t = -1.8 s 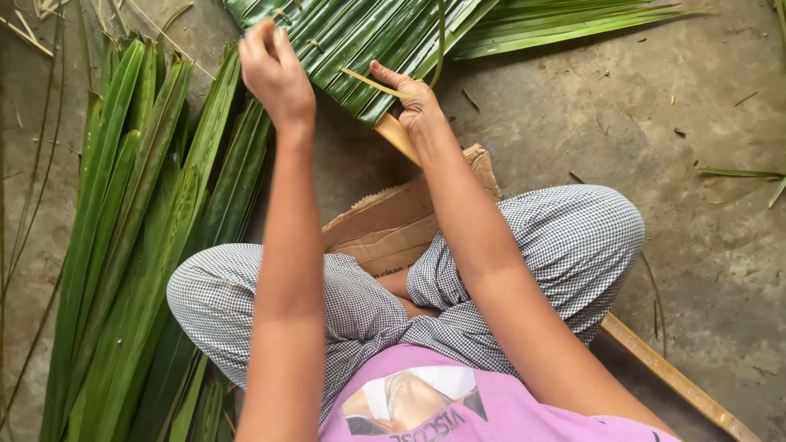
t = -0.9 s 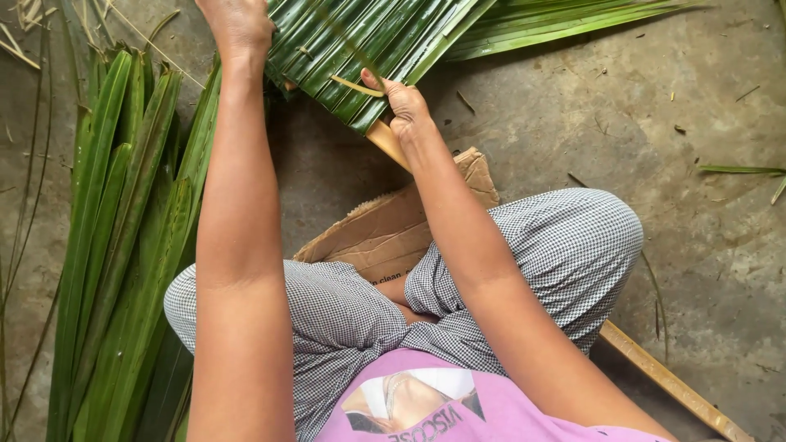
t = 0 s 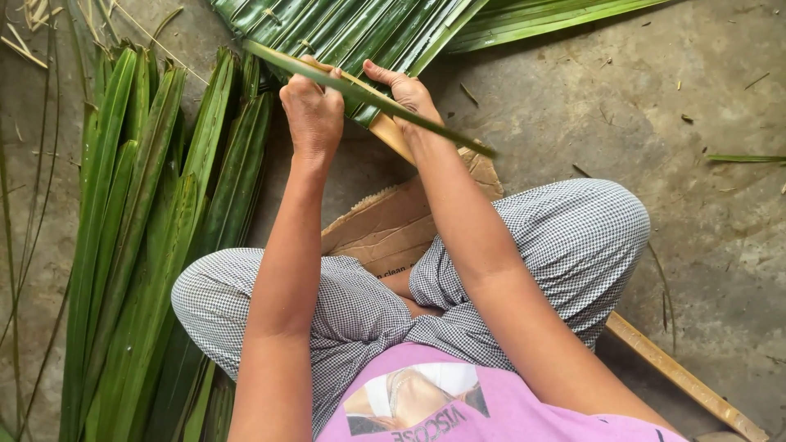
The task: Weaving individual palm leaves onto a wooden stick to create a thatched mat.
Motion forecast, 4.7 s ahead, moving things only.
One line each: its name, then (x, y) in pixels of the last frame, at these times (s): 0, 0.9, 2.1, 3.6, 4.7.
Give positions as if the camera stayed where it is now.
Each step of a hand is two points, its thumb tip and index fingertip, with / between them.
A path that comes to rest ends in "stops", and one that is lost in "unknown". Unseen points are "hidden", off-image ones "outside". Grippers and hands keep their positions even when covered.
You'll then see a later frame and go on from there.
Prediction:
palm leaf thatch mat on wooden stick: (359, 34) (360, 36) (373, 28) (370, 16) (368, 23)
long thin stitching strip: (362, 95) (366, 92) (478, 63) (542, 56) (551, 83)
left hand: (334, 72)/(335, 76) (336, 74)/(338, 80) (321, 68)/(323, 76) (375, 113)/(370, 87) (381, 112)/(380, 96)
right hand: (370, 65)/(369, 75) (372, 70)/(371, 72) (384, 49)/(383, 44) (387, 49)/(385, 44) (381, 62)/(382, 59)

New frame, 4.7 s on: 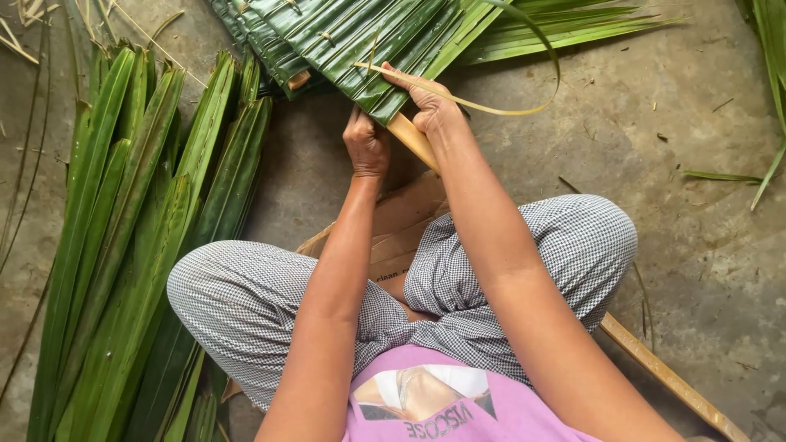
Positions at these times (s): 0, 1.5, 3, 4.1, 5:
palm leaf thatch mat on wooden stick: (375, 34) (371, 31) (369, 14) (370, 15) (376, 17)
long thin stitching strip: (543, 106) (533, 103) (463, 113) (358, 18) (337, 33)
left hand: (382, 119)/(382, 104) (376, 123)/(374, 104) (373, 93)/(372, 96) outside (326, 29)/(321, 34)
right hand: (385, 72)/(385, 70) (387, 69)/(387, 68) (374, 72)/(388, 86) (377, 71)/(378, 74) (373, 69)/(374, 75)

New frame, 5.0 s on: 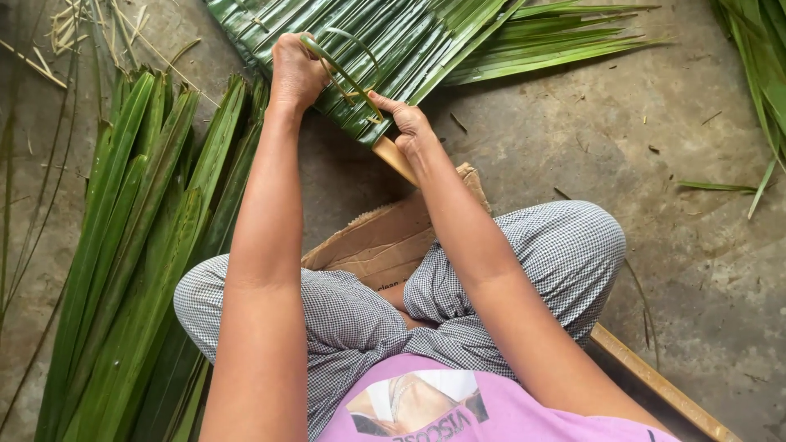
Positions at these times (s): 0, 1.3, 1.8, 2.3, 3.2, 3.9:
palm leaf thatch mat on wooden stick: (375, 49) (355, 47) (359, 56) (362, 52) (362, 46) (358, 44)
long thin stitching strip: (338, 64) (417, 99) (413, 77) (412, 94) (462, 182) (466, 164)
left hand: (328, 61)/(323, 65) (459, 167)/(457, 161) (419, 154)/(419, 130) (457, 189)/(462, 163) (467, 196)/(478, 188) (463, 194)/(470, 177)
right hand: (372, 95)/(373, 101) (380, 106)/(370, 92) (368, 93)/(366, 105) (398, 108)/(430, 129) (368, 82)/(382, 84) (369, 85)/(376, 90)

